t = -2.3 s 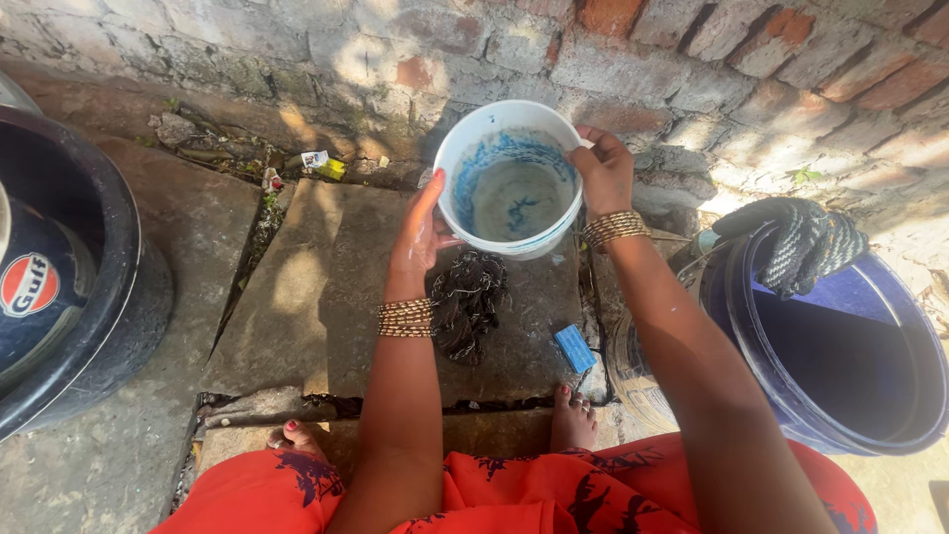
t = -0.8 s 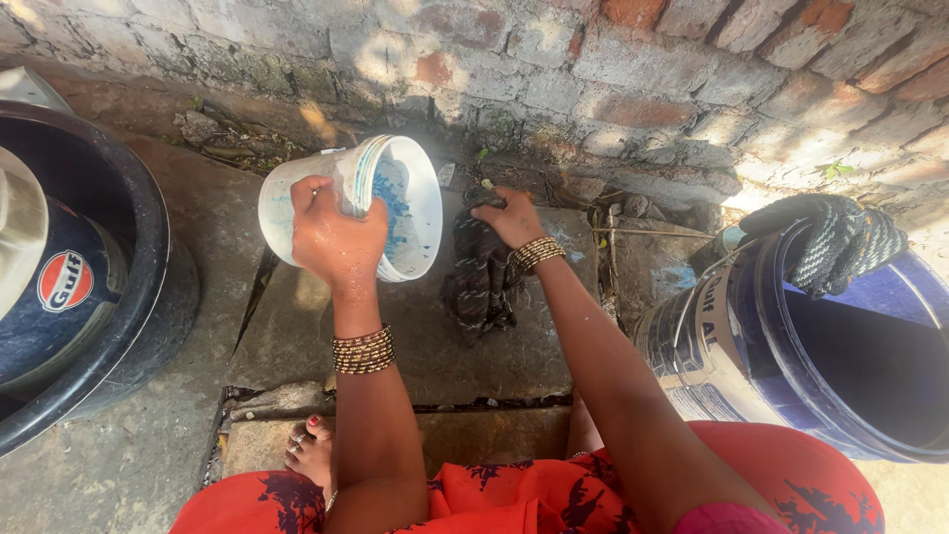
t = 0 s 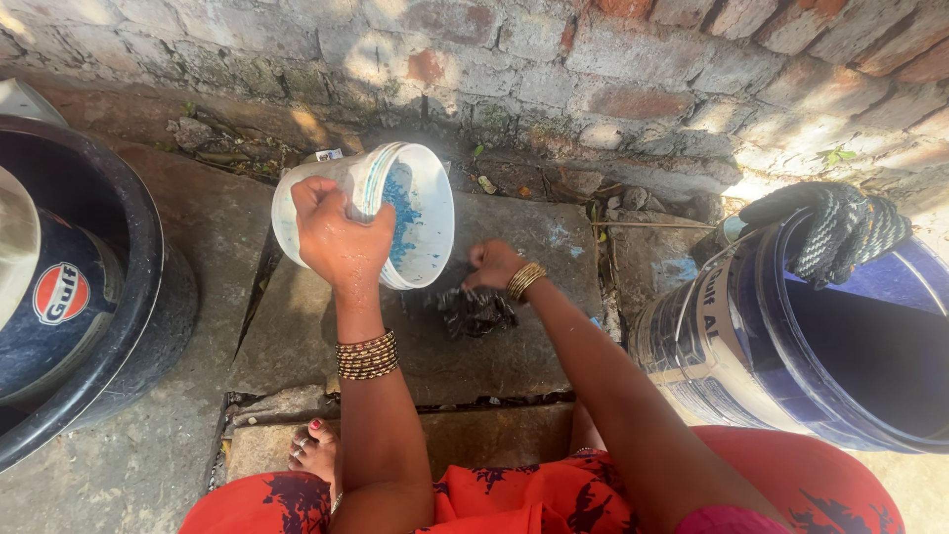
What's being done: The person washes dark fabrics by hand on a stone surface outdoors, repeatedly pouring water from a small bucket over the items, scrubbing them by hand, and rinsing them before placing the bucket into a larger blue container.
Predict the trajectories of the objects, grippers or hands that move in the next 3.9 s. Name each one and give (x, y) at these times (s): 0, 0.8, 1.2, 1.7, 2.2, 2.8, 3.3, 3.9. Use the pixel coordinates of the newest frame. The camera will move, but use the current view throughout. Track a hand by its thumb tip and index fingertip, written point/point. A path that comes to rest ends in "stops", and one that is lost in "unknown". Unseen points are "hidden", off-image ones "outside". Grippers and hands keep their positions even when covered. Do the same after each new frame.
small white plastic bucket with blue stains: (365, 214) (364, 226) (348, 219) (356, 214) (356, 225) (341, 232) (360, 230) (347, 225)
dark patterned wet cloth: (474, 304) (471, 298) (480, 262) (461, 297) (464, 297) (465, 290) (467, 294) (495, 209)
left hand: (384, 205)/(353, 209) (393, 210)/(361, 205) (374, 203)/(343, 200) (405, 210)/(381, 195) (370, 208)/(345, 211) (353, 210)/(326, 207) (371, 210)/(346, 208) (353, 203)/(331, 200)
right hand: (464, 286)/(486, 270) (451, 261)/(454, 255) (484, 233)/(458, 211) (445, 271)/(446, 267) (465, 302)/(473, 278) (477, 300)/(500, 283) (476, 298)/(491, 291) (537, 176)/(553, 168)

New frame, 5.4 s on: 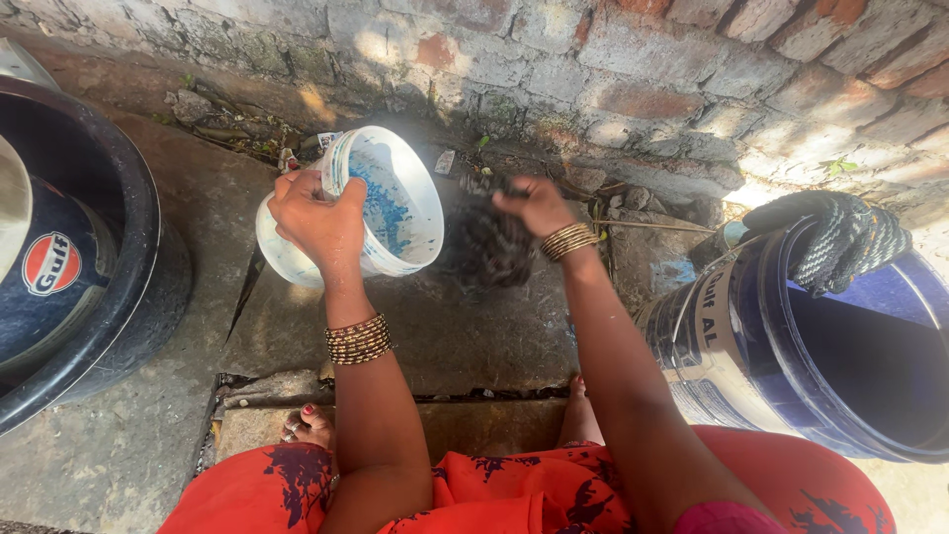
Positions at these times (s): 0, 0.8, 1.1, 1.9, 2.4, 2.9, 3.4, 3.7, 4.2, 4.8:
small white plastic bucket with blue stains: (351, 209) (343, 214) (364, 203) (342, 193) (383, 221) (317, 227) (313, 231) (350, 203) (394, 183) (391, 197)
dark patterned wet cloth: (492, 240) (465, 286) (467, 286) (482, 249) (474, 283) (479, 212) (457, 260) (452, 269) (458, 271) (459, 276)
left hand: (357, 186)/(332, 181) (348, 192)/(322, 193) (411, 197)/(393, 182) (362, 185)/(334, 182) (431, 215)/(411, 200) (282, 212)/(265, 220) (280, 221)/(269, 232) (354, 194)/(334, 196) (438, 205)/(418, 184) (410, 194)/(385, 174)
right hand: (492, 195)/(505, 179) (487, 300)/(501, 278) (476, 286)/(486, 280) (473, 204)/(484, 181) (460, 293)/(460, 264) (528, 176)/(525, 162) (504, 244)/(496, 223) (465, 278)/(465, 253) (466, 299)/(454, 266) (462, 298)/(449, 284)

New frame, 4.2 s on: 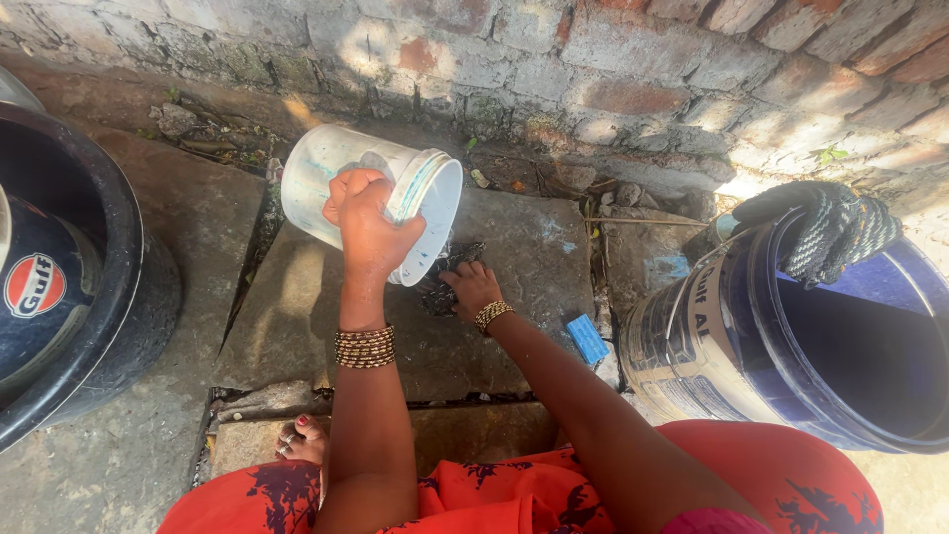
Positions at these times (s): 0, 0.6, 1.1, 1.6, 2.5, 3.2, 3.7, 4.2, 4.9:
small white plastic bucket with blue stains: (371, 199) (370, 213) (263, 254) (256, 259) (249, 265) stops
dark patterned wet cloth: (448, 280) (449, 286) (466, 246) (448, 291) (440, 283) (441, 285) (438, 265) (443, 297) (439, 286)
left hand: (418, 219)/(396, 199) (390, 208)/(364, 189) (261, 280)/(259, 302) (293, 296)/(319, 304) (420, 249)/(432, 262) (391, 264)/(364, 281) (438, 238)/(417, 242) (448, 304)/(432, 292) (429, 237)/(430, 237)
right hand: (457, 309)/(444, 276) (453, 308)/(439, 294) (513, 202)/(478, 192) (484, 286)/(459, 250) (439, 245)/(458, 235) (495, 246)/(513, 240) (442, 255)/(445, 237) (455, 309)/(459, 288) (438, 244)/(446, 256)

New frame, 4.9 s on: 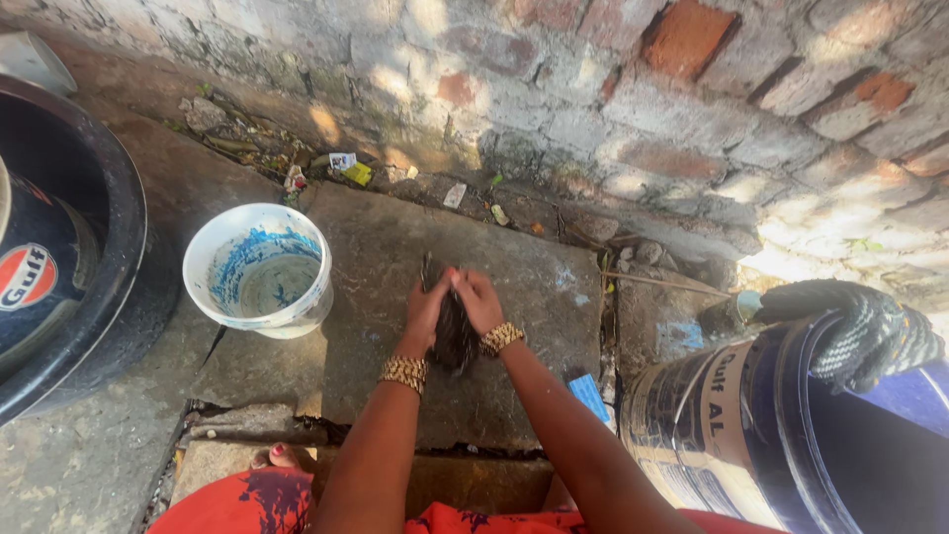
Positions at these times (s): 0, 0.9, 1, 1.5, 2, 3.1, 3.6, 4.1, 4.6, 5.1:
dark patterned wet cloth: (451, 322) (447, 332) (448, 334) (449, 340) (454, 347) (454, 332) (448, 331) (449, 338) (451, 316) (447, 342)
left hand: (449, 272)/(450, 271) (437, 314)/(423, 297) (439, 319)/(430, 301) (457, 348)/(441, 301) (450, 400)/(454, 314) (453, 365)/(442, 310) (460, 340)/(430, 290) (456, 298)/(437, 299) (445, 288)/(439, 290) (432, 289)/(408, 287)
right hand: (457, 279)/(463, 291) (464, 301)/(480, 286) (455, 309)/(469, 289) (462, 333)/(463, 310) (449, 383)/(463, 327) (456, 364)/(460, 310) (459, 359)/(456, 298) (460, 306)/(473, 300) (454, 315)/(466, 290) (470, 303)/(490, 291)

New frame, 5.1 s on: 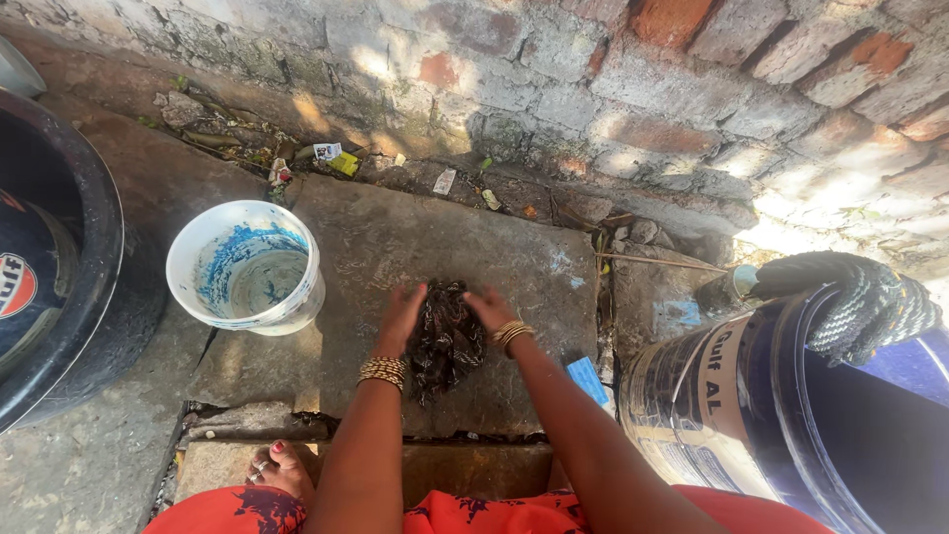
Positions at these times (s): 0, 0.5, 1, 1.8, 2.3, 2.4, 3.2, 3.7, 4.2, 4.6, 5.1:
dark patterned wet cloth: (443, 334) (449, 275) (461, 232) (449, 317) (451, 275) (453, 263) (448, 307) (457, 285) (444, 297) (441, 299) (445, 316)
left hand: (426, 282)/(401, 281) (441, 247)/(440, 235) (448, 225)/(446, 208) (412, 296)/(397, 303) (448, 256)/(435, 252) (445, 267)/(434, 257) (426, 284)/(405, 286) (463, 271)/(443, 255) (428, 348)/(398, 303) (420, 308)/(392, 274) (444, 349)/(426, 299)
right hand: (465, 294)/(485, 281) (458, 253)/(465, 237) (476, 237)/(482, 214) (473, 293)/(498, 274) (461, 270)/(470, 253) (459, 287)/(469, 266) (468, 303)/(491, 273) (472, 258)/(480, 251) (453, 336)/(455, 320) (471, 301)/(484, 267) (463, 340)/(479, 293)

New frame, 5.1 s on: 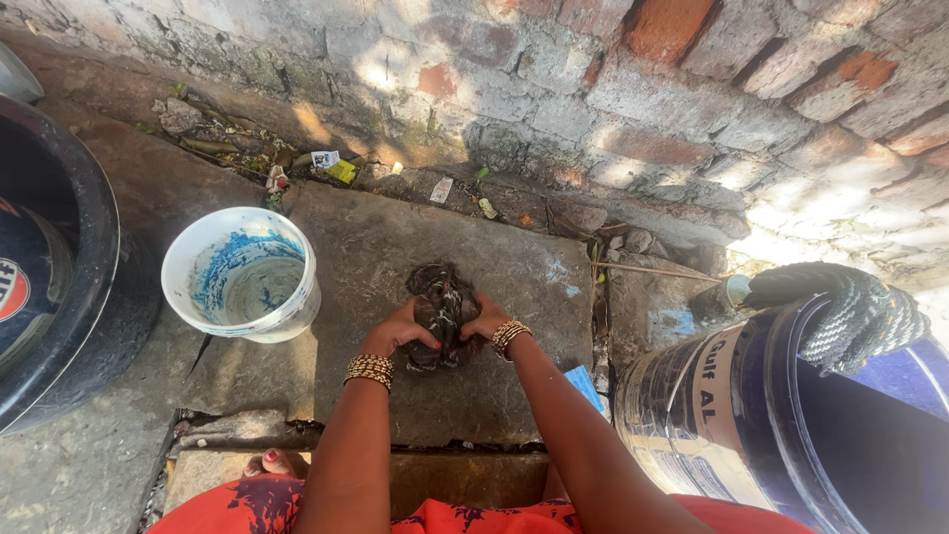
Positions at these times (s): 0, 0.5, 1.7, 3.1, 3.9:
small white plastic bucket with blue stains: (242, 276) (242, 276) (242, 276) (261, 262) (491, 217)
dark patterned wet cloth: (440, 314) (448, 225) (453, 293) (440, 304) (474, 325)
left hand: (439, 348)/(422, 297) (450, 281)/(425, 224) (462, 304)/(447, 248) (334, 272)/(321, 265) (509, 278)/(507, 254)
right hand: (459, 338)/(475, 291) (468, 268)/(470, 223) (459, 285)/(463, 260) (461, 308)/(467, 278) (524, 220)/(547, 208)

